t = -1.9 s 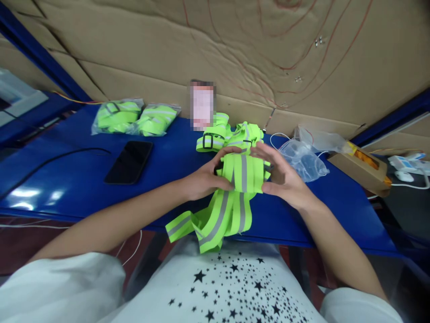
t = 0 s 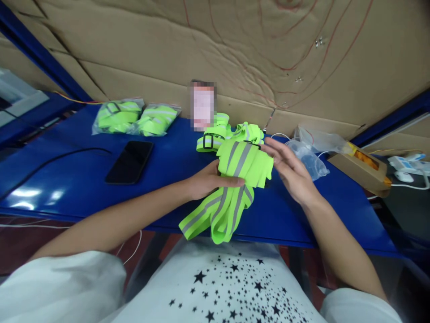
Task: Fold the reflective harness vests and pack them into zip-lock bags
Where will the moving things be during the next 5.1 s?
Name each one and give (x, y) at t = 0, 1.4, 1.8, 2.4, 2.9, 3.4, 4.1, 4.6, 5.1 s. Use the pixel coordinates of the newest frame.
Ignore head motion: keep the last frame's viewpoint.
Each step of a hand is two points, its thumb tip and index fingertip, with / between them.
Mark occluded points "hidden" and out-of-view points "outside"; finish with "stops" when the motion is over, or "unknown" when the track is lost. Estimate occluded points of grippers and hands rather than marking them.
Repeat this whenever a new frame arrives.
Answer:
neon reflective harness vest: (242, 170) (243, 183) (243, 182) (240, 185) (236, 201) (238, 202) (232, 189) (236, 185) (235, 187)
left hand: (246, 184)/(249, 171) (239, 204)/(250, 178) (251, 195)/(256, 175) (246, 191)/(253, 181) (222, 176)/(255, 199) (237, 191)/(258, 192) (235, 157)/(251, 172) (239, 169)/(247, 165) (243, 195)/(253, 174)
right hand: (272, 163)/(264, 140) (253, 178)/(257, 143) (250, 178)/(258, 151) (245, 185)/(246, 156) (241, 210)/(230, 180) (240, 219)/(231, 178) (241, 198)/(221, 191) (240, 188)/(250, 160) (230, 202)/(232, 181)

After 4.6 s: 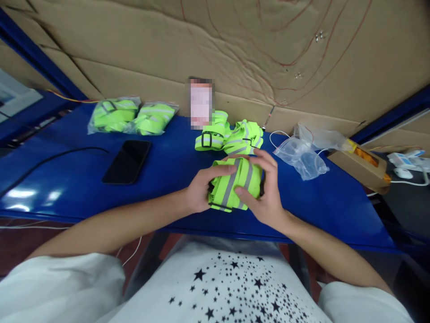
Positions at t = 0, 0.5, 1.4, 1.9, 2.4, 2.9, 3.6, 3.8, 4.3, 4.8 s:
neon reflective harness vest: (235, 184) (234, 186) (224, 154) (228, 162) (233, 168) (234, 170) (235, 175) (236, 178) (238, 175) (233, 170)
clear zip-lock bag: (302, 157) (302, 157) (306, 156) (308, 161) (307, 160) (259, 150) (262, 146) (263, 142) (253, 146) (253, 141)
left hand: (238, 168)/(246, 163) (242, 194)/(252, 173) (234, 154)/(228, 145) (239, 160)/(235, 154) (241, 166)/(238, 159) (243, 174)/(240, 161) (240, 180)/(243, 163) (238, 182)/(241, 168) (245, 184)/(242, 163) (242, 174)/(240, 160)
right hand: (239, 187)/(249, 159) (229, 201)/(231, 180) (281, 145)/(283, 136) (276, 165)/(285, 164) (286, 167)/(283, 163) (252, 174)/(250, 171) (256, 177)/(248, 171) (256, 176)/(250, 168) (258, 173)/(249, 173) (259, 165)/(261, 165)

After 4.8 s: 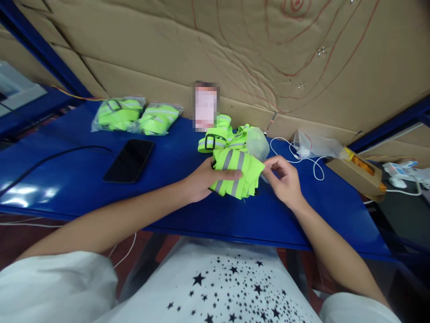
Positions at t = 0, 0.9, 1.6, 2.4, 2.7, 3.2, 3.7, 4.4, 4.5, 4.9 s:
neon reflective harness vest: (236, 173) (236, 173) (227, 163) (230, 161) (231, 162) (228, 155) (234, 165) (242, 174) (242, 174) (241, 179)
clear zip-lock bag: (257, 146) (253, 152) (254, 156) (260, 157) (263, 158) (255, 149) (260, 167) (264, 176) (264, 176) (263, 180)
left hand: (245, 177)/(243, 164) (246, 176)/(242, 163) (238, 158)/(231, 149) (232, 149)/(236, 149) (233, 149)/(238, 150) (228, 144)/(232, 142) (233, 152)/(234, 150) (245, 183)/(246, 158) (242, 182)/(242, 156) (242, 177)/(242, 160)
right hand: (261, 169)/(262, 170) (261, 171)/(259, 171) (247, 181)/(247, 180) (246, 177)/(250, 172) (252, 176)/(250, 177) (241, 184)/(242, 183) (238, 184)/(238, 190) (248, 186)/(248, 160) (247, 189)/(249, 159) (243, 189)/(246, 162)

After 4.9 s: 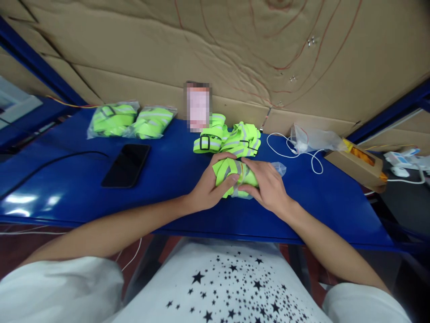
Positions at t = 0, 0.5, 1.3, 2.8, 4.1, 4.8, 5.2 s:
neon reflective harness vest: (235, 177) (239, 182) (236, 205) (235, 220) (238, 173) (245, 201) (241, 217)
clear zip-lock bag: (257, 177) (255, 185) (257, 227) (250, 238) (239, 192) (242, 222) (240, 228)
left hand: (236, 174)/(235, 157) (236, 175)/(242, 154) (243, 181)/(245, 175) (240, 212)/(250, 205) (230, 164)/(233, 162) (242, 189)/(241, 184) (242, 186)/(237, 181)
right hand: (239, 186)/(239, 160) (236, 183)/(240, 153) (251, 186)/(249, 185) (249, 197)/(251, 195) (253, 163)/(251, 160) (245, 180)/(233, 171) (238, 188)/(231, 190)

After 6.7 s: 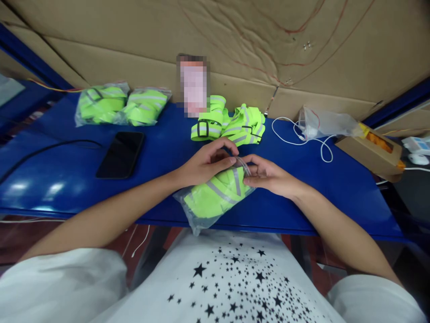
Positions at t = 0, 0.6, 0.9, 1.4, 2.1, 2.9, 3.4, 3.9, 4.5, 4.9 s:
neon reflective harness vest: (218, 193) (224, 189) (216, 193) (217, 191) (204, 214) (208, 186) (211, 183) (211, 180) (211, 184) (212, 186)
clear zip-lock bag: (214, 196) (223, 189) (217, 190) (220, 190) (208, 214) (207, 184) (210, 180) (210, 178) (210, 181) (212, 183)
left hand: (238, 161)/(237, 155) (245, 165)/(243, 171) (244, 165)/(244, 170) (241, 156)/(244, 164) (236, 183)/(239, 180) (227, 151)/(225, 153) (227, 155)/(226, 157) (228, 147)/(229, 153) (230, 151)/(232, 157) (229, 153)/(232, 160)
right hand: (243, 182)/(235, 165) (245, 169)/(239, 157) (243, 174)/(233, 170) (253, 168)/(248, 178) (232, 186)/(226, 176) (242, 167)/(236, 167) (248, 164)/(249, 172) (250, 165)/(252, 170) (247, 167)/(252, 171) (246, 168)/(251, 171)

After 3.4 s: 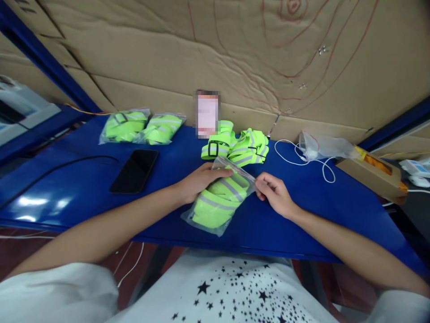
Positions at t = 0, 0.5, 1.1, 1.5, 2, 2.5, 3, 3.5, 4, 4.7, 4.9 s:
neon reflective harness vest: (220, 200) (220, 198) (220, 201) (221, 203) (223, 206) (223, 212) (224, 215) (225, 218) (227, 214) (228, 215) (229, 220)
clear zip-lock bag: (219, 197) (220, 195) (220, 198) (220, 200) (222, 203) (222, 209) (223, 212) (224, 215) (228, 212) (228, 214) (228, 218)
left hand: (237, 173)/(235, 175) (238, 166)/(238, 171) (241, 169)/(240, 175) (239, 171)/(240, 178) (240, 175)/(239, 181) (244, 181)/(242, 187) (245, 185)/(244, 191) (246, 187)/(245, 192) (240, 182)/(239, 184) (241, 182)/(240, 185) (239, 180)/(234, 187)
right hand: (255, 182)/(256, 190) (257, 183)/(259, 188) (254, 186)/(259, 189) (253, 187)/(258, 190) (252, 189)/(256, 190) (251, 191)/(254, 193) stops

